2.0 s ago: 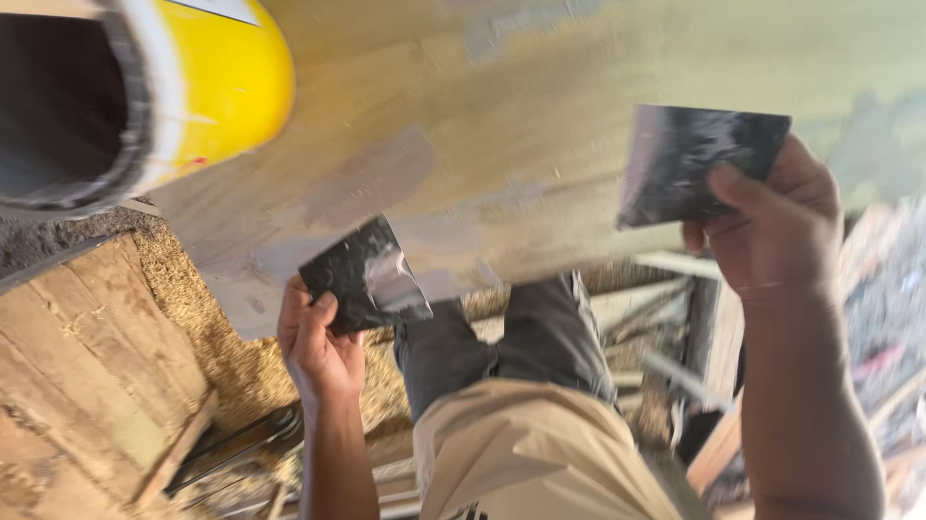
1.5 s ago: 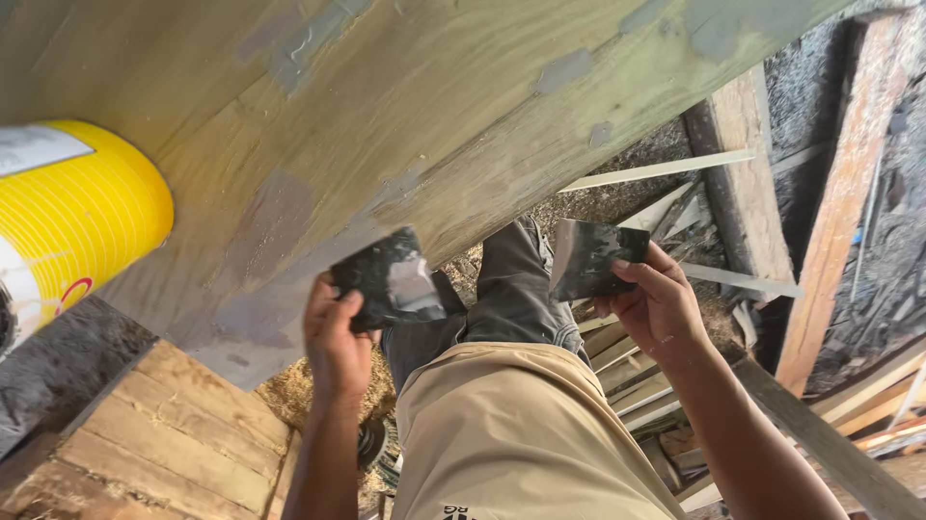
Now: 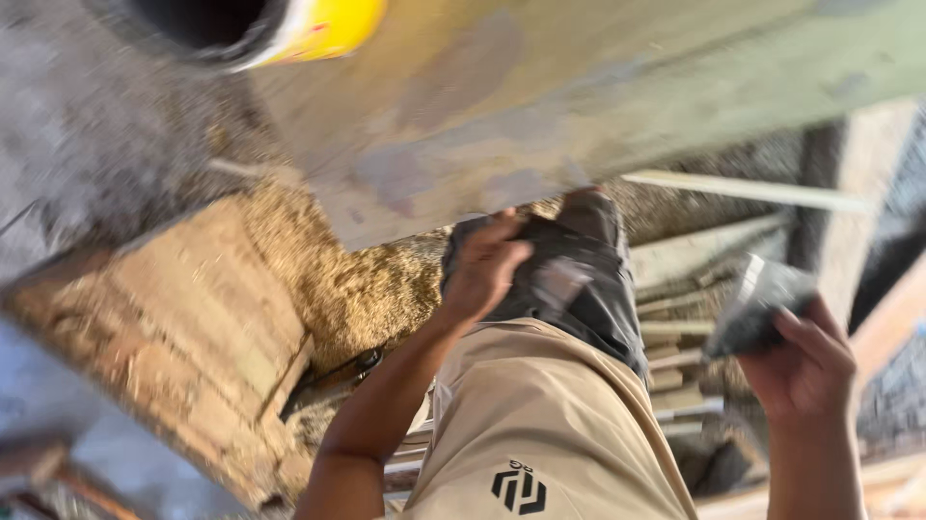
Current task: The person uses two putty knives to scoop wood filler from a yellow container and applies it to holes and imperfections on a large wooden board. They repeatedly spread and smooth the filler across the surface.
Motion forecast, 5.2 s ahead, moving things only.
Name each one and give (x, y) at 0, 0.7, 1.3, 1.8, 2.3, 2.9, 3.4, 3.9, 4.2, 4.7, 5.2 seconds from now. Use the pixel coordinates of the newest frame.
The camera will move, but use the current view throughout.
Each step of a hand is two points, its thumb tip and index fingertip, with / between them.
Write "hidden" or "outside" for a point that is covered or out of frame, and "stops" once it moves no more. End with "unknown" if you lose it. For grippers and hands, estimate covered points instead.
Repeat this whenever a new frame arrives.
dark putty scraper with a lump of filler: (553, 274) (468, 247) (430, 247) (483, 187) (837, 59) outside outside (915, 71) (882, 102) (875, 101) (775, 93)
dark putty scraper with a smeared edge: (760, 308) (694, 284) (619, 210) (638, 235) outside outside outside outside outside outside outside
left hand: (521, 238)/(525, 214) (436, 231)/(445, 236) (399, 250)/(406, 237) (449, 193)/(458, 177) (818, 48)/(825, 47) outside outside (896, 51)/(892, 62) (863, 79)/(859, 89) (854, 79)/(863, 77) (753, 81)/(765, 79)
right hand: (783, 312)/(783, 285) (718, 292)/(721, 259) (635, 213)/(634, 178) (668, 248)/(653, 210) outside outside outside outside outside outside outside

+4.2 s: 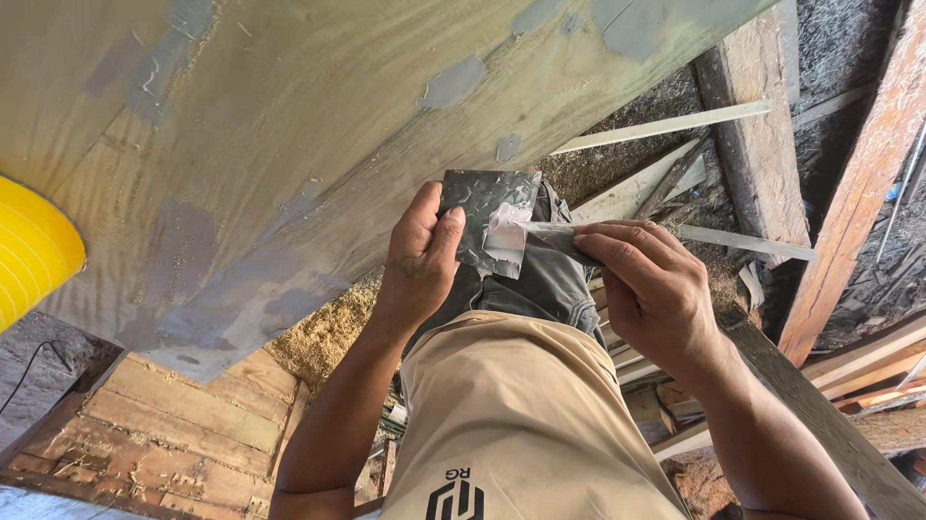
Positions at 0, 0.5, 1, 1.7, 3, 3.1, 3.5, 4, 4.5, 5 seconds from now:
dark putty scraper with a lump of filler: (488, 220) (480, 221) (405, 229) (378, 252) (352, 247) (351, 254) (342, 262) (363, 311) (368, 367) (383, 391)
dark putty scraper with a smeared edge: (557, 238) (544, 267) (652, 134) (576, 154) (563, 38) (558, 54) (489, 178) (423, 373) (415, 390) (428, 405)
left hand: (460, 207)/(465, 212) (451, 210)/(463, 202) (375, 230)/(384, 226) (347, 255)/(356, 252) (317, 258)/(324, 249) (318, 255)/(324, 244) (311, 281)/(316, 268) (331, 319)/(319, 290) (347, 363)/(343, 345) (364, 393)/(345, 370)
right hand: (600, 255)/(584, 237) (583, 269)/(563, 262) (673, 154)/(671, 134) (586, 196)/(574, 161) (580, 89)/(568, 47) (557, 81)/(538, 46) (532, 223)/(515, 192) (461, 405)/(437, 390) (440, 397)/(424, 388) (439, 407)/(429, 401)

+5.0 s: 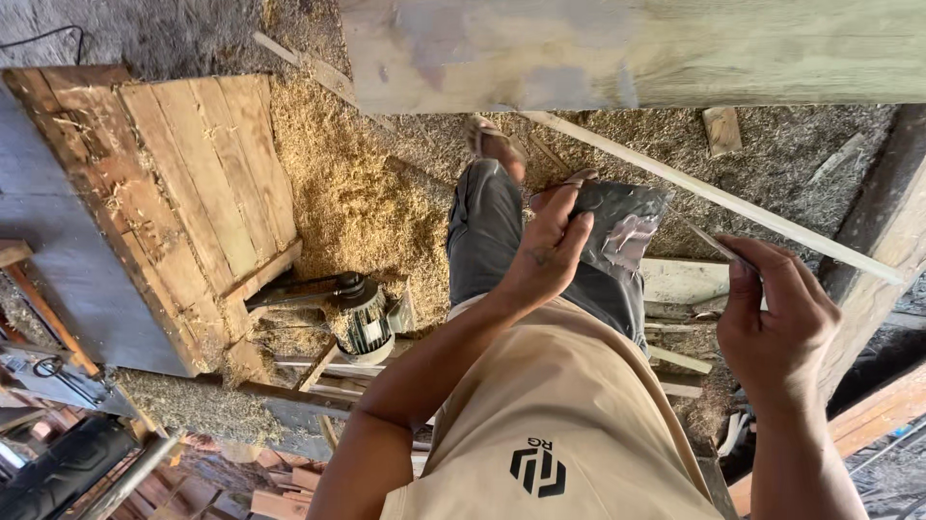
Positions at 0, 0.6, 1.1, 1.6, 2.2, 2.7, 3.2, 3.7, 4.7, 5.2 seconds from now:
dark putty scraper with a lump of filler: (616, 225) (404, 199) (142, 27) outside (246, 29) (202, 38) (123, 7) outside outside outside
dark putty scraper with a smeared edge: (722, 248) (440, 207) (199, 119) (469, 226) (338, 172) (237, 115) (122, 90) (209, 129) (80, 88) outside
left hand: (588, 216)/(592, 178) (385, 176)/(397, 180) (97, 23)/(108, 7) outside (218, 9)/(232, 11) (172, 11)/(190, 18) outside outside outside outside
right hand: (741, 254)/(732, 243) (466, 239)/(456, 218) (232, 168)/(214, 142) (471, 241)/(480, 228) (316, 194)/(340, 179) (219, 136)/(229, 118) (129, 111)/(127, 72) (159, 154)/(214, 144) (74, 112)/(72, 96) (13, 14)/outside

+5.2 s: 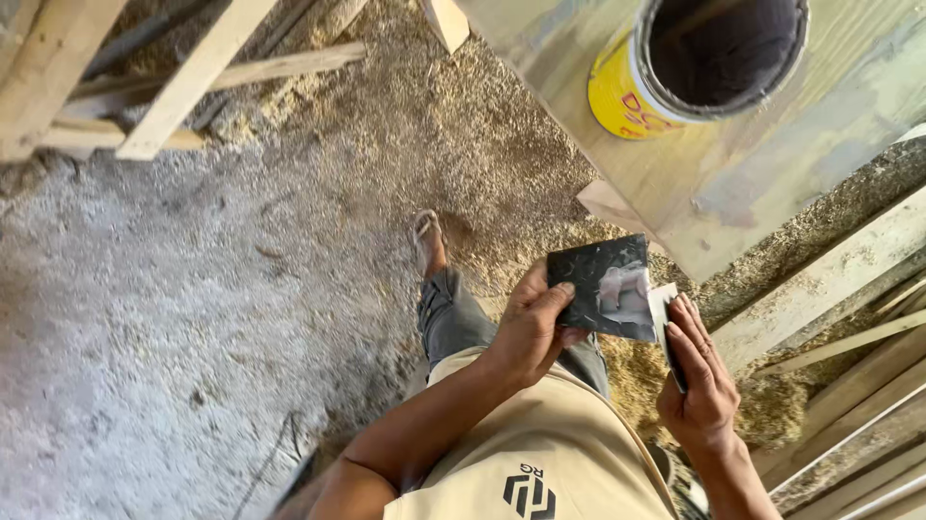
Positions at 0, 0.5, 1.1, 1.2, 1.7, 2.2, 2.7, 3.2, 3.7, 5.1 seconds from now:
dark putty scraper with a lump of filler: (602, 287) (285, 109) outside outside outside outside outside outside outside outside
dark putty scraper with a smeared edge: (668, 332) (495, 186) (488, 97) (502, 61) outside outside outside outside outside outside
left hand: (572, 284)/(582, 263) (258, 112)/(263, 99) outside outside outside outside outside outside outside outside
right hand: (684, 355)/(672, 325) (501, 213)/(507, 187) (493, 105)/(495, 108) (507, 69)/(511, 61) outside outside outside outside outside outside

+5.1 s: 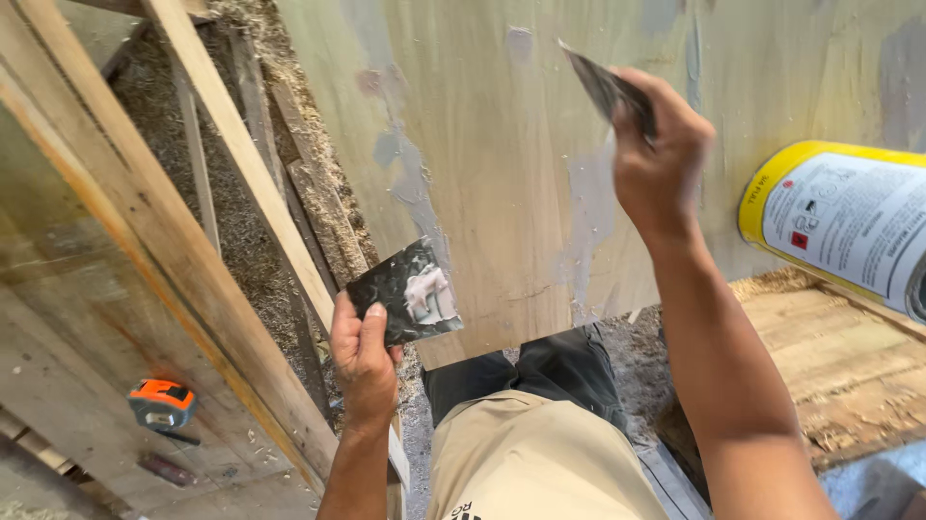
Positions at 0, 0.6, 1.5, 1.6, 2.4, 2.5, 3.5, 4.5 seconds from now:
dark putty scraper with a lump of filler: (405, 293) (410, 295) (442, 296) (443, 320) (568, 467) (584, 477) (382, 260) outside
dark putty scraper with a smeared edge: (609, 91) (667, 53) (593, 279) (594, 306) (728, 469) (724, 479) (555, 351) (375, 75)
left hand: (378, 301)/(385, 293) (381, 306)/(390, 292) (419, 303)/(428, 293) (420, 327)/(426, 315) (545, 466)/(551, 431) (561, 472)/(571, 451) (361, 254)/(380, 246) outside
right hand: (622, 101)/(618, 73) (689, 71)/(679, 42) (608, 290)/(601, 269) (613, 308)/(605, 289) (743, 488)/(753, 465) (740, 496)/(749, 469) (563, 371)/(574, 348) (380, 117)/(389, 87)

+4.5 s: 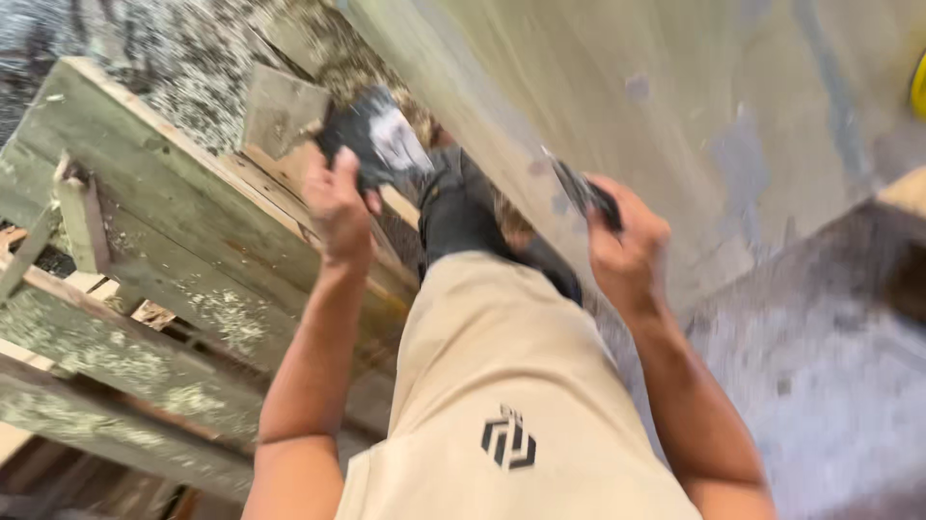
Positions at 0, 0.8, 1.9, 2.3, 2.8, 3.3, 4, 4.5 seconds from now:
dark putty scraper with a lump of filler: (376, 140) (433, 103) outside outside (486, 101) (476, 88) (540, 28) outside
dark putty scraper with a smeared edge: (583, 192) (655, 147) outside (705, 154) (569, 182) (521, 204) (680, 208) outside
left hand: (347, 147)/(356, 146) (409, 92)/(416, 93) outside outside (463, 89)/(478, 75) (452, 78)/(467, 65) outside outside
right hand: (597, 217)/(594, 195) (669, 155)/(677, 133) (645, 31)/outside (705, 201)/(723, 152) (584, 245)/(585, 194) (548, 258)/(540, 217) (682, 245)/(714, 217) outside

